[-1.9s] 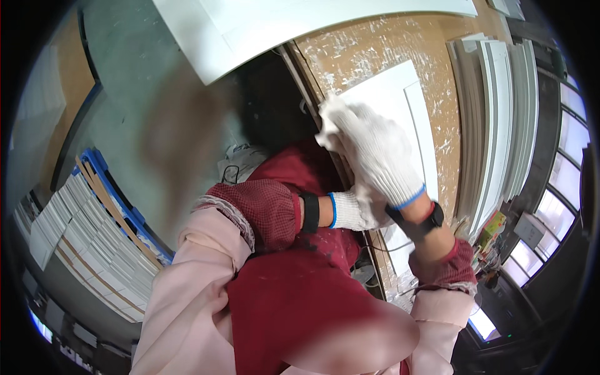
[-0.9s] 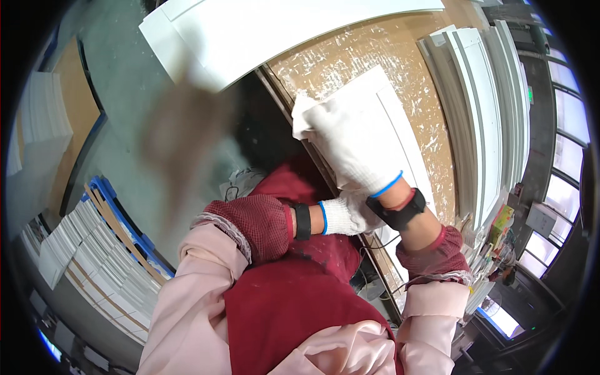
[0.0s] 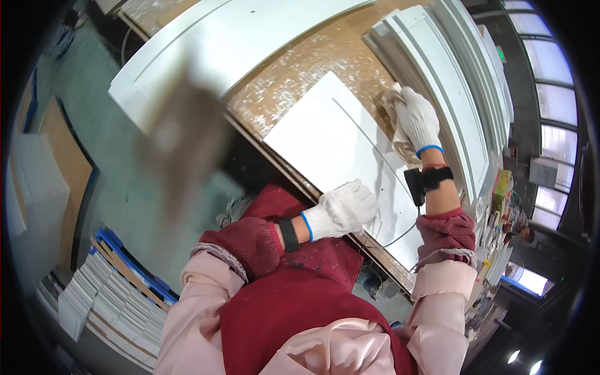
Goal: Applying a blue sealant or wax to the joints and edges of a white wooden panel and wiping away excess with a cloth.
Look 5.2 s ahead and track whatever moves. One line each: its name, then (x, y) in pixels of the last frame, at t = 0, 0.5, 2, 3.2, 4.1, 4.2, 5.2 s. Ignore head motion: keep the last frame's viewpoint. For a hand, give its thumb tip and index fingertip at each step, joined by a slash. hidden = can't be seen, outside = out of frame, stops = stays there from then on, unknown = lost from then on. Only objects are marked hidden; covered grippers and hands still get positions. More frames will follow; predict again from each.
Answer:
white wooden panel: (361, 169) (358, 173) (369, 200) (359, 193) (364, 186) (364, 186) (359, 180)
off-white cloth: (394, 122) (416, 158) (431, 158) stops
thin metal blade: hidden hidden (431, 219) (440, 216) (370, 217) (369, 216) (304, 181)
left hand: (360, 226)/(372, 204) (352, 227)/(372, 204) (311, 169)/(318, 161) (267, 165)/(268, 148) (263, 156)/(260, 153) (264, 156)/(262, 156) (273, 162)/(281, 167)
right hand: (399, 99)/(403, 100) (427, 152)/(428, 146) (412, 275)/(413, 274) (436, 225)/(439, 219) (372, 231)/(375, 219) (370, 231)/(373, 220) (318, 196)/(312, 184)

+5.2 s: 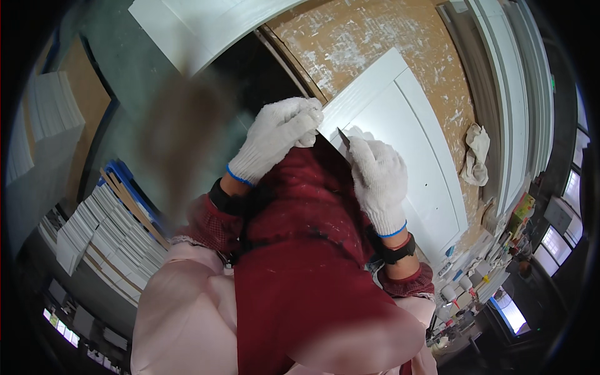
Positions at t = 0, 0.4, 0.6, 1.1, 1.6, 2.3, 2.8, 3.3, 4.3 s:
white wooden panel: (408, 155) (410, 159) (408, 159) (411, 160) (419, 160) (427, 159) stops
thin metal blade: (344, 139) (344, 124) (326, 138) (336, 127) (336, 133) (368, 107) (356, 120) (360, 111) (363, 111)
left hand: (315, 109)/(322, 117) (311, 106)/(320, 115) (311, 106)/(320, 115) (309, 106)/(321, 116) (315, 109)/(317, 124) (320, 114)/(320, 123) (329, 109)/(319, 123) (337, 100)/(300, 123) (340, 100)/(303, 122)
right hand: (357, 159)/(354, 145) (354, 151)/(348, 133) (347, 152)/(340, 139) (354, 147)/(344, 130) (355, 148)/(346, 135) (376, 127)/(377, 120) (375, 134)/(367, 120) (371, 124)/(368, 112) (371, 128)/(370, 115)

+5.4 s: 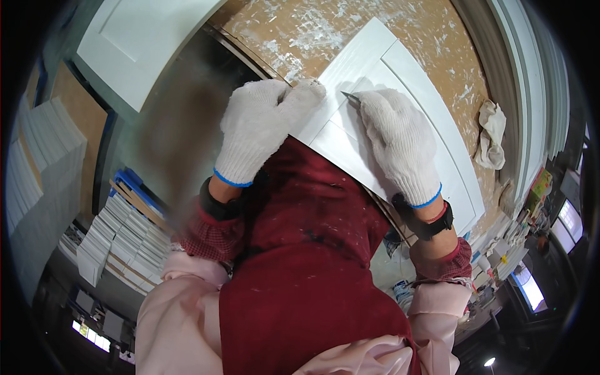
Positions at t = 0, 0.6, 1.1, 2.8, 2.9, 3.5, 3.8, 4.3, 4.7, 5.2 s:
white wooden panel: (438, 157) (438, 159) (444, 161) (385, 155) (388, 142) (388, 136) (424, 167) (413, 164) (417, 170) (430, 198)
thin metal blade: (351, 97) (352, 97) (360, 80) hidden hidden hidden (470, 207) stops
left hand: (318, 89)/(283, 118) (318, 88)/(283, 117) (316, 87)/(282, 120) (267, 68)/(259, 90) (265, 65)/(257, 88) (272, 23)/(257, 34) (401, 206)/(427, 188) (387, 216)/(422, 205) (399, 229)/(425, 212) (449, 190)/(468, 180)
right hand: (360, 115)/(361, 105) (369, 120)/(358, 101) (366, 98)/(366, 90) (432, 119)/(430, 112) (444, 133)/(443, 126) (459, 231)/(461, 227) (474, 230)/(481, 227) (454, 228)/(466, 229) (456, 234)/(461, 232) (457, 225)/(463, 220)

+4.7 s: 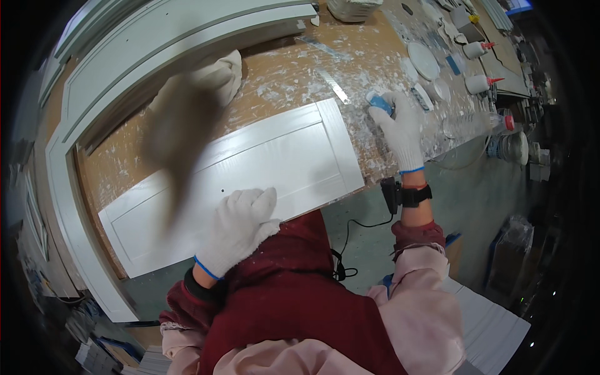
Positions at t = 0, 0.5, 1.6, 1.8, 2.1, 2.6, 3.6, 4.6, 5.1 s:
white wooden panel: (234, 181) (255, 176) (250, 184) stops
blue wax stick: (379, 102) (335, 115) (330, 114) (330, 115) (335, 118) (332, 119) (332, 126) (376, 159) (380, 184)
left hand: (276, 227)/(272, 188) (254, 151)/(248, 120) (250, 147)/(248, 120) (254, 149)/(250, 121) (249, 146)/(249, 120) (254, 150)/(251, 119) (255, 148)/(251, 119) (252, 164)/(247, 136) (217, 252)/(208, 221)
right hand: (370, 112)/(377, 98) (336, 122)/(336, 108) (333, 119)/(331, 108) (332, 120)/(331, 106) (335, 121)/(336, 111) (332, 122)/(331, 110) (331, 128)/(331, 117) (369, 164)/(380, 149) (372, 187)/(383, 174)

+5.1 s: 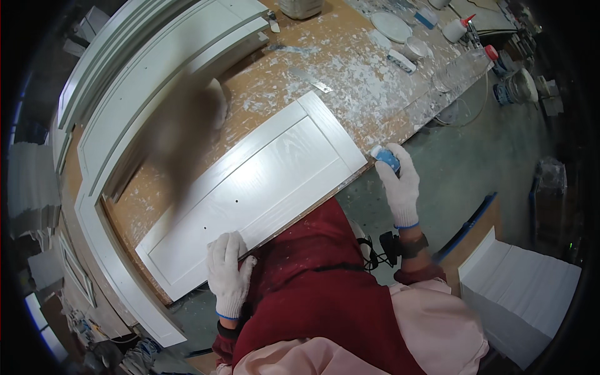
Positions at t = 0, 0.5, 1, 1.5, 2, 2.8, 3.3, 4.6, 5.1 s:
white wooden panel: (251, 189) (251, 190) (247, 193) (243, 197) (244, 195) (263, 185) stops
blue wax stick: (385, 157) (392, 170) (381, 169) (368, 115) (333, 85) (325, 87) stops
left hand: (248, 261)/(233, 234) (219, 278)/(215, 274) (207, 279)/(217, 281) (176, 290)/(163, 292) (228, 215)/(204, 194) (249, 165)/(237, 138) stops
right hand: (379, 164)/(387, 148) (388, 175)/(394, 160) (380, 173)/(382, 158) (361, 123)/(366, 104) (334, 93)/(330, 76) (328, 91)/(321, 76) stops

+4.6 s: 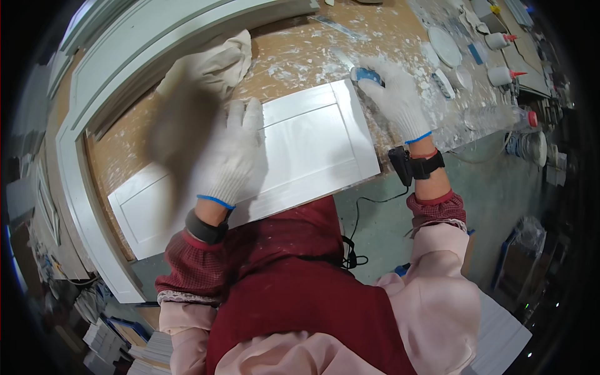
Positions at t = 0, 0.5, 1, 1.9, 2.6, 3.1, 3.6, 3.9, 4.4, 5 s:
white wooden panel: (262, 164) (262, 164) (199, 183) (195, 191) (202, 188) (200, 190) (201, 187) (206, 187) (207, 196) (208, 178)
blue wax stick: (367, 76) (366, 77) (398, 97) (124, 172) (122, 175) (119, 179) (117, 179) (115, 178) (113, 188) (110, 197)
left hand: (253, 134)/(250, 103) (252, 138)/(254, 102) (261, 171)/(249, 143) (244, 209)/(240, 200) (244, 212)/(240, 207) (242, 212)/(236, 206) (242, 213)/(238, 206) (245, 214)/(241, 207) (242, 219)/(234, 209) (251, 202)/(246, 198)
right hand: (366, 84)/(365, 66) (366, 84)/(365, 66) (393, 98)/(393, 79) (123, 183)/(126, 165) (121, 185)/(124, 169) (119, 188)/(119, 173) (120, 182)/(114, 179) (119, 181)/(113, 179) (116, 191)/(111, 189) (114, 197)/(106, 200)

